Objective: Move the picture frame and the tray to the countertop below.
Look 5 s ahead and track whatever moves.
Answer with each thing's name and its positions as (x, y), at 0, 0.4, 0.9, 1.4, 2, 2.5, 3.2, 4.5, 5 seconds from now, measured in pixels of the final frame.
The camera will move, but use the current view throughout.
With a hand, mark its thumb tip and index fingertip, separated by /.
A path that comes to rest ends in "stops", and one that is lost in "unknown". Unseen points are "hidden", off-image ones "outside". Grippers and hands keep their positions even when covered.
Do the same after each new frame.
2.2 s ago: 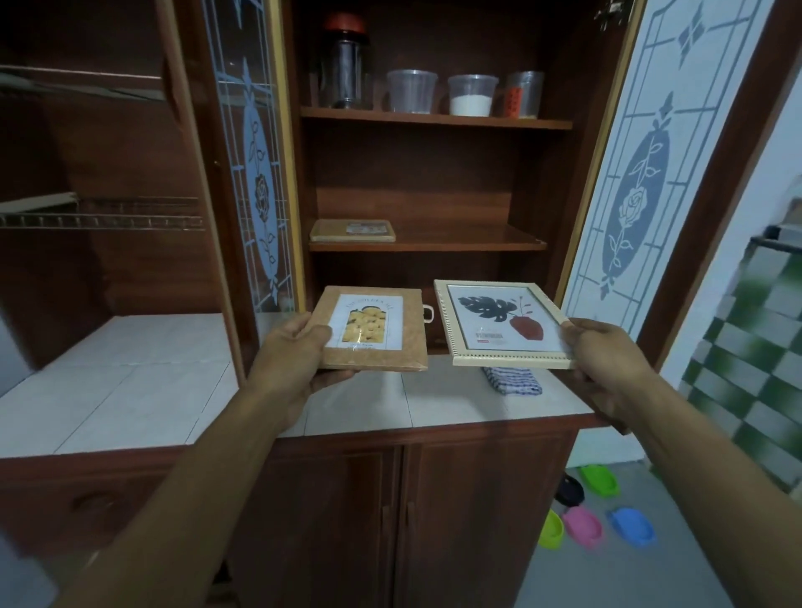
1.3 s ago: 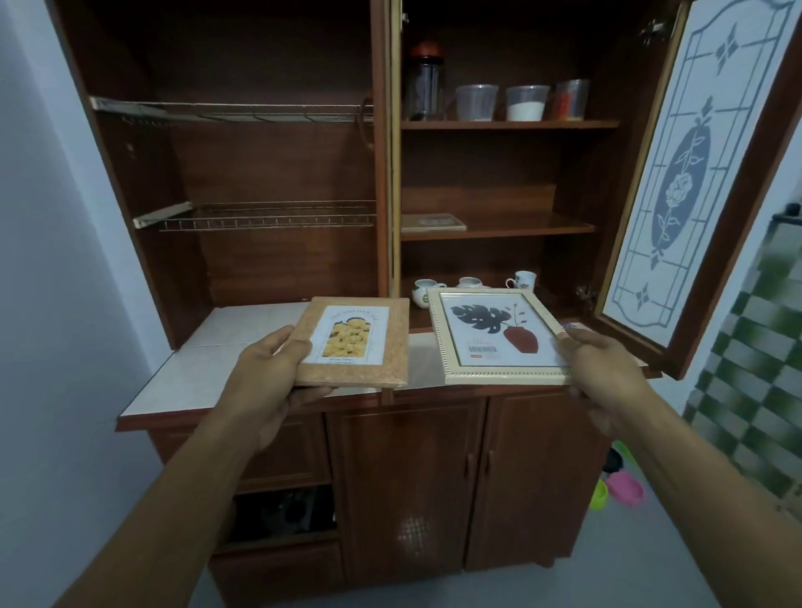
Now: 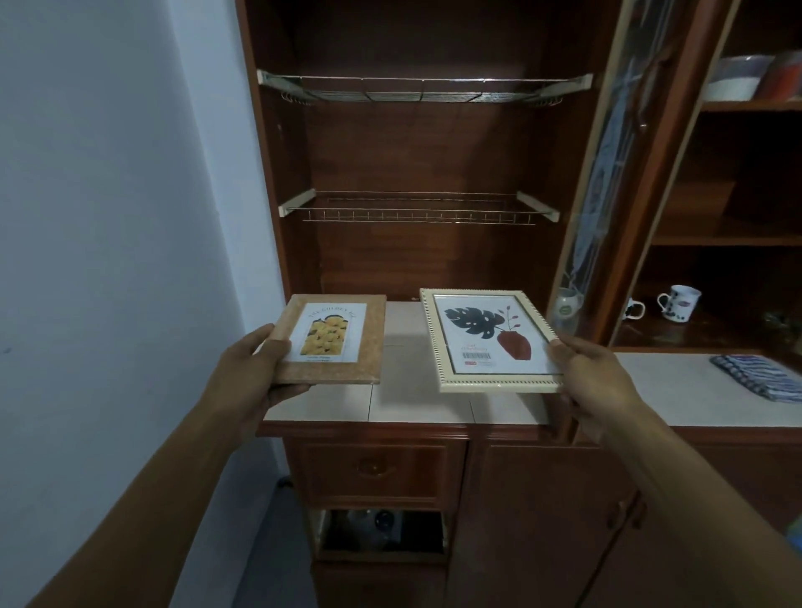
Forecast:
brown wooden picture frame: (328, 336) (352, 312) (356, 293) (364, 297) (370, 309) (370, 313) (370, 316) (379, 323) (379, 323)
cream picture frame with leaf print: (490, 336) (472, 325) (453, 312) (447, 318) (446, 324) (447, 325) (450, 333) (443, 325) (443, 325)
left hand: (287, 340)/(299, 329) (318, 316)/(319, 308) (332, 296)/(338, 289) (345, 304)/(350, 296) (352, 313)/(353, 308) (353, 313)/(349, 310) (353, 320)/(346, 324) (382, 290)/(372, 277) (392, 287)/(386, 256)
right hand: (550, 338)/(539, 330) (517, 323)/(505, 320) (487, 308)/(480, 305) (474, 310)/(468, 311) (469, 315)/(467, 319) (467, 315)/(470, 320) (472, 335)/(482, 334) (449, 301)/(466, 281) (423, 285)/(432, 248)

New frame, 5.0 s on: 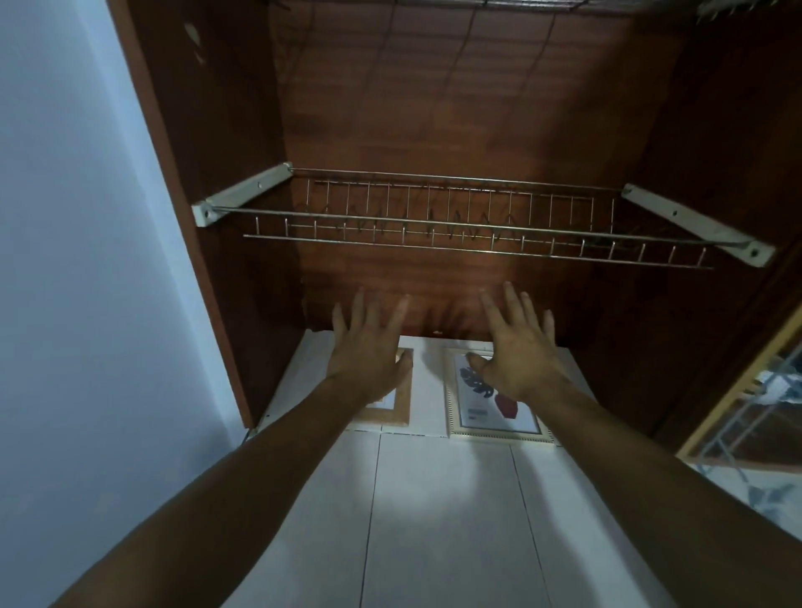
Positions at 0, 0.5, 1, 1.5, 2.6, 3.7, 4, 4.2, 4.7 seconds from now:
left hand: (412, 349)/(404, 292) (402, 386)/(394, 313) (462, 468)/(441, 367) outside/(486, 472) unknown
right hand: (466, 349)/(486, 284) (460, 393)/(486, 311) (509, 503)/(542, 377) outside/(657, 499) unknown

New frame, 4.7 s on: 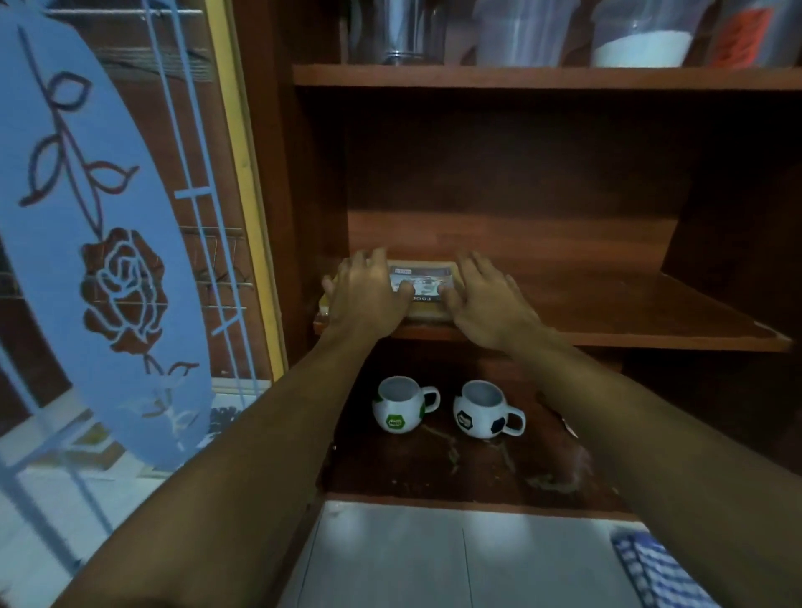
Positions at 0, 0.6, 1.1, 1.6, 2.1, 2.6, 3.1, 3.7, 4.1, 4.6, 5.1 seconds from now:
yellow wooden food tray: (401, 286) (402, 289) (409, 297) (412, 298) (428, 282) (442, 273) (470, 297) (483, 394) (471, 511) outside hidden
left hand: (405, 279)/(381, 249) (393, 279)/(367, 276) (368, 284)/(360, 280) (368, 286)/(357, 277) (371, 272)/(367, 259) (384, 256)/(369, 247) (393, 294)/(402, 286) (369, 380)/(381, 385) (305, 481)/(331, 484) outside unknown
right hand: (441, 285)/(458, 250) (436, 286)/(450, 293) (457, 296)/(468, 313) (453, 299)/(472, 321) (496, 272)/(491, 280) (515, 280)/(514, 272) (557, 303)/(546, 295) (619, 421)/(598, 411) (682, 579)/(637, 562) unknown

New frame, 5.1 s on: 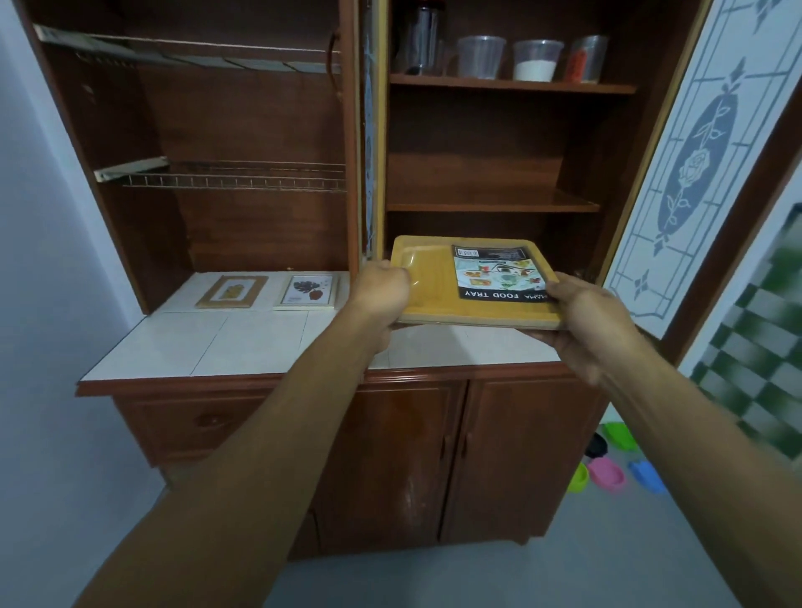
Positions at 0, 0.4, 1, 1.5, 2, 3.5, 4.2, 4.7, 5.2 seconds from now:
yellow wooden food tray: (472, 280) (427, 305) (264, 315) (204, 314) (224, 316) (242, 326) (241, 333) (242, 337) (244, 339)
left hand: (399, 271)/(412, 269) (349, 293)/(359, 291) (192, 307)/(207, 299) (133, 308)/(149, 299) (167, 315)/(182, 308) (201, 321)/(213, 320) (209, 328)/(206, 334) (209, 334)/(205, 336) (205, 326)/(199, 332)
right hand: (546, 285)/(529, 275) (510, 310)/(490, 298) (339, 320)/(317, 305) (270, 316)/(262, 302) (277, 318)/(266, 304) (276, 324)/(275, 321) (271, 329)/(274, 331) (270, 334)/(280, 333) (272, 325)/(291, 317)

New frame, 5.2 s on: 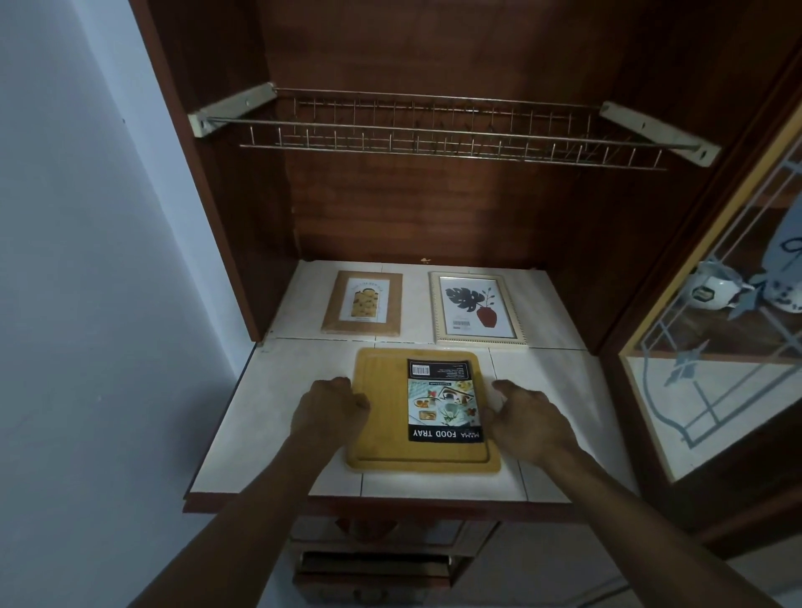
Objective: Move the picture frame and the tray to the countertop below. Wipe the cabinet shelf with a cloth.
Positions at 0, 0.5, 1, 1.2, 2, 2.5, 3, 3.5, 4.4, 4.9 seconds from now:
left hand: (362, 386)/(346, 388) (419, 284)/(403, 231) (442, 271)/(430, 176) (441, 285)/(435, 178) (568, 437)/(581, 300) outside outside outside outside outside
right hand: (477, 399)/(491, 376) (472, 311)/(494, 252) (481, 282)/(510, 174) (482, 302)/(512, 185) (682, 465)/(729, 298) outside outside outside outside outside

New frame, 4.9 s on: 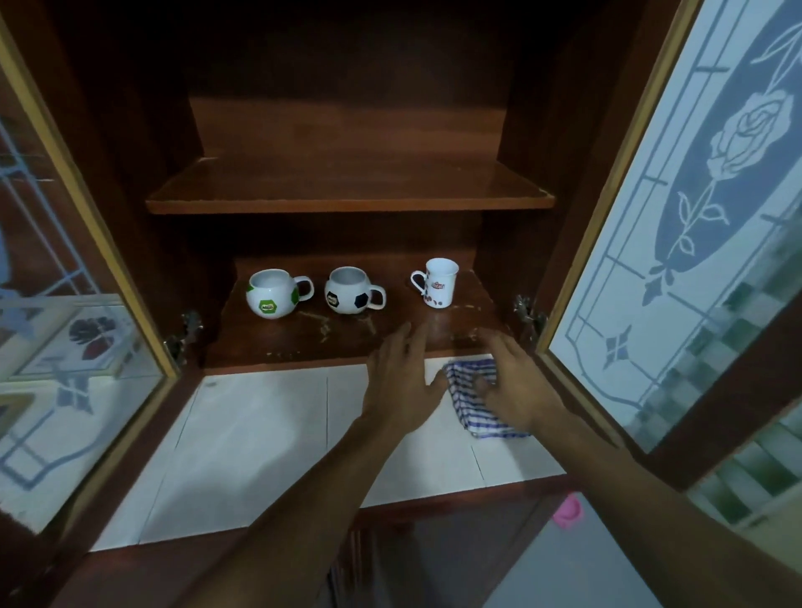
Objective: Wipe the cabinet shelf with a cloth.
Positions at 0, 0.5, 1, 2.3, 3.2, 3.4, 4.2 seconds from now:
blue and white checked cloth: (482, 399) (485, 400) (486, 404) (451, 150) (481, 173) (413, 164) (360, 176)
left hand: (448, 368)/(423, 317) (460, 376)/(441, 345) (463, 390)/(452, 373) (372, 172)/(366, 155) (354, 187)/(347, 198) (355, 186)/(346, 198) (309, 212)/(302, 193)
right hand: (470, 375)/(479, 326) (483, 385)/(504, 358) (480, 391)/(492, 390) (451, 135)/(442, 142) (462, 168)/(474, 175) (427, 167)/(415, 170) (377, 174)/(374, 184)

